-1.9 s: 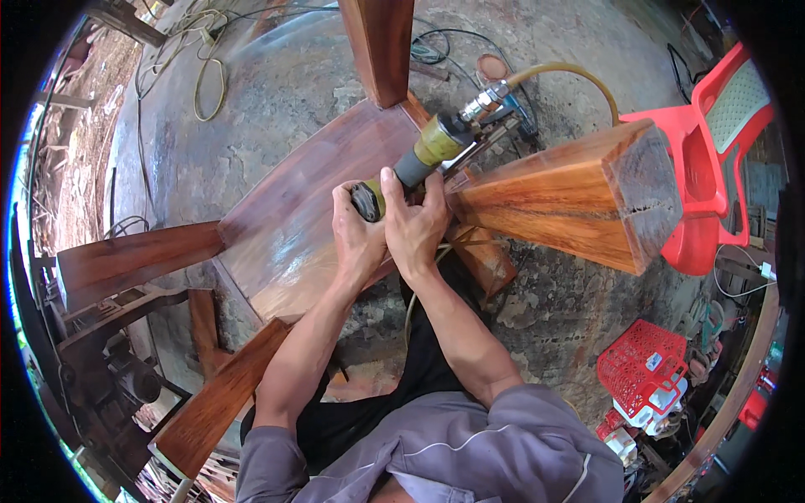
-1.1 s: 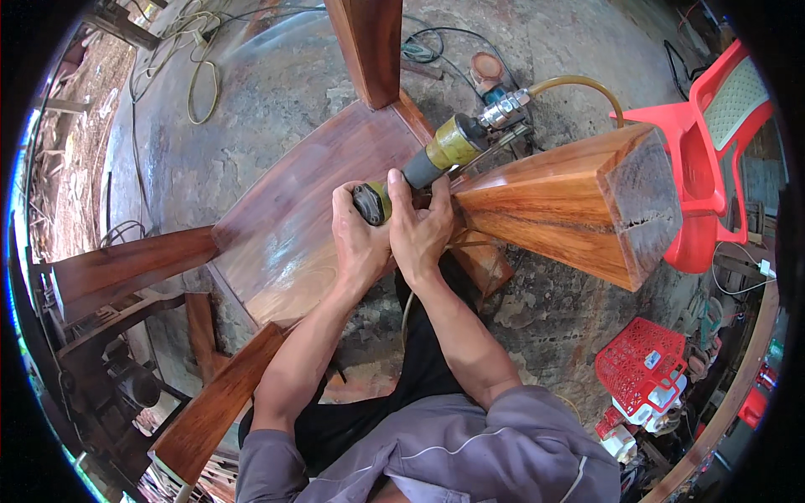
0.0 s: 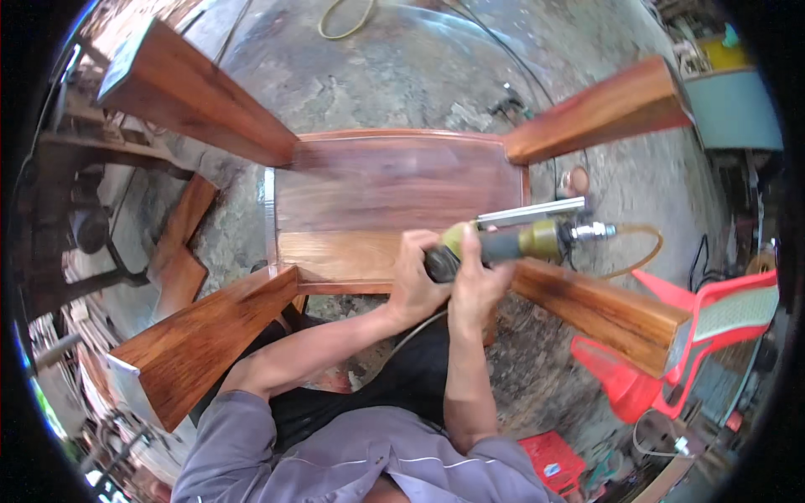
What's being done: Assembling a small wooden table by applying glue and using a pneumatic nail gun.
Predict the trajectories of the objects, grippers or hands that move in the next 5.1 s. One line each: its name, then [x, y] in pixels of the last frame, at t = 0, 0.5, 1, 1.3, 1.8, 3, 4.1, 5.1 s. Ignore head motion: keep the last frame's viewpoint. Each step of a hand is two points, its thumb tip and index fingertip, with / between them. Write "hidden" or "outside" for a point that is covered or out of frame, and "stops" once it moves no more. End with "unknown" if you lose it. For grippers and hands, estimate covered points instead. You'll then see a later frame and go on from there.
green pneumatic nail gun with air hose: [475, 246] [491, 267] [494, 273] [495, 268] [658, 426] [417, 224] [373, 133] [369, 122]
left hand: [457, 270]/[436, 238] [425, 170]/[420, 154] [458, 141]/[442, 139] [460, 138]/[444, 143] [460, 138]/[448, 139] [390, 212]/[417, 218] [333, 140]/[351, 141] [337, 117]/[346, 129]
right hand: [467, 230]/[483, 227] [490, 256]/[505, 242] [493, 265]/[499, 255] [494, 259]/[515, 235] [681, 461]/[694, 422] [389, 206]/[426, 196] [351, 109]/[349, 109] [389, 119]/[364, 103]

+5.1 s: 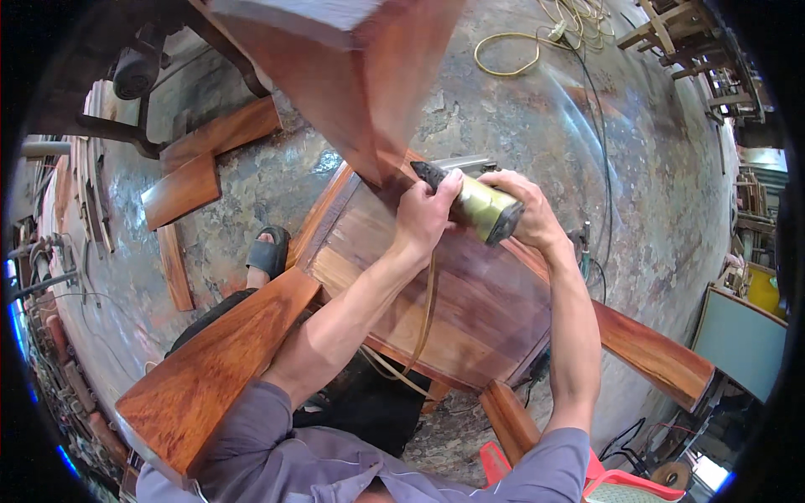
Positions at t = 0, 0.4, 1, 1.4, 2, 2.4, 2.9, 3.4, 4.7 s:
green pneumatic nail gun with air hose: [478, 205] [556, 147] [476, 178] [469, 175] [465, 176] [463, 177] [463, 178] [464, 182] [457, 188]
left hand: [458, 182]/[453, 191] [530, 304]/[539, 282] [472, 246]/[447, 198] [475, 247]/[450, 199] [472, 241]/[437, 194] [474, 241]/[439, 196] stops
right hand: [494, 212]/[487, 182] [549, 160]/[554, 138] [478, 199]/[477, 171] [478, 196]/[473, 174] [478, 193]/[472, 173] [472, 198]/[469, 179] [474, 204]/[468, 181] [469, 204]/[467, 183] [474, 202]/[458, 179]

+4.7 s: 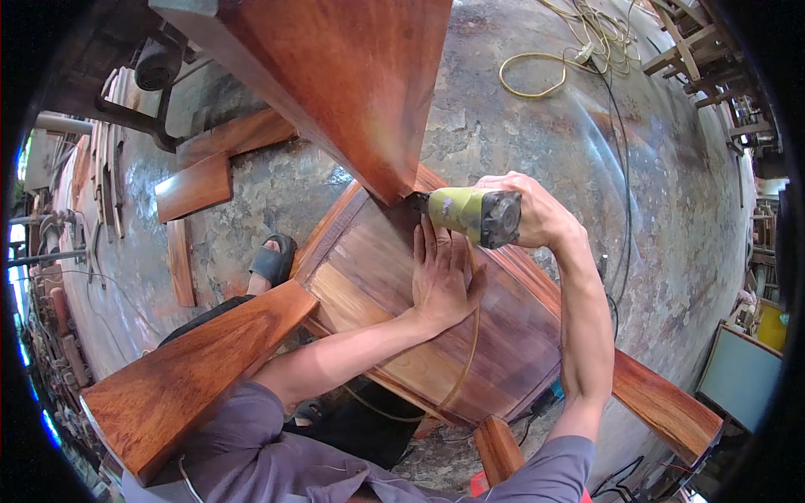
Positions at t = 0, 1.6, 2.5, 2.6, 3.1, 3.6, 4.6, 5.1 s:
green pneumatic nail gun with air hose: [470, 213] hidden hidden hidden [700, 158] hidden hidden outside
left hand: [480, 270]/[455, 224] [342, 393]/[355, 373] unknown

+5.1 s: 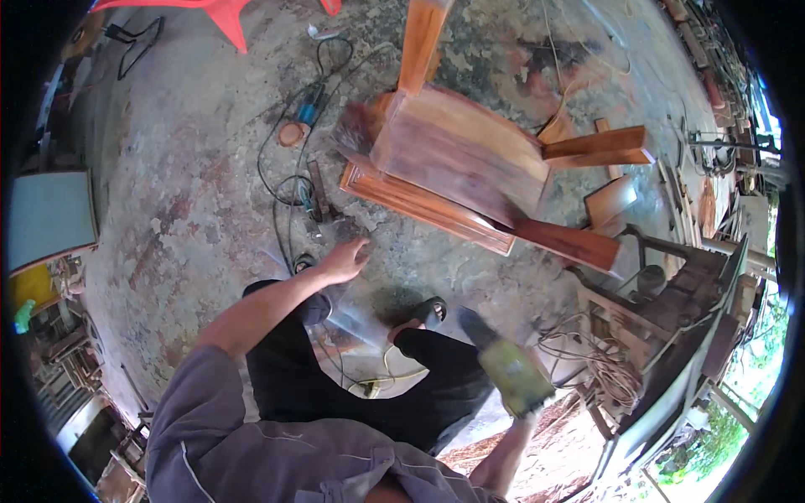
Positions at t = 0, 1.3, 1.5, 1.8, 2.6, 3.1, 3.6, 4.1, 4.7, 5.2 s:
green pneumatic nail gun with air hose: [513, 371] [422, 175] [423, 175] [422, 177] [422, 175] [422, 174] [423, 175] [476, 267] [496, 278] [471, 279]
left hand: [369, 257]/[367, 242] [394, 170]/[409, 168] [394, 170]/[408, 167] [395, 170]/[409, 169] [393, 168]/[412, 172] [393, 168]/[412, 172] [395, 168]/[414, 172] [386, 154]/[395, 148] [428, 172]/[434, 168] [506, 210]/[507, 210]
right hand: [502, 357]/[520, 337] [419, 186]/[425, 184] [419, 187]/[425, 185] [418, 189]/[423, 185] [415, 184]/[421, 186] [414, 182]/[418, 182] [415, 183]/[424, 185] [470, 281]/[481, 263] [490, 290]/[507, 276] [454, 284]/[468, 288]

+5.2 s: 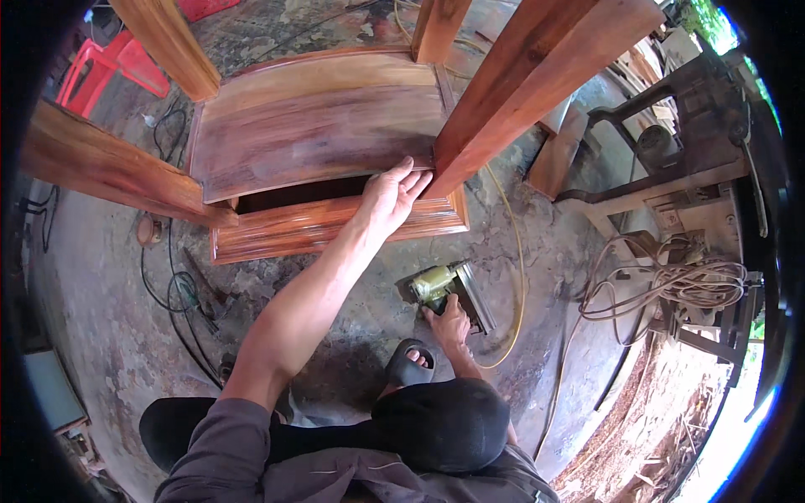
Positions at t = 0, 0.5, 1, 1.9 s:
green pneumatic nail gun with air hose: [443, 290] [440, 290] [484, 261] hidden
left hand: [409, 157]/[413, 158] [409, 164]/[414, 174] [297, 135]/[282, 105] [290, 373]/[295, 360]
right hand: [425, 309]/[447, 304] [427, 314]/[445, 305] [463, 276]/[468, 261] [276, 146]/[283, 112]

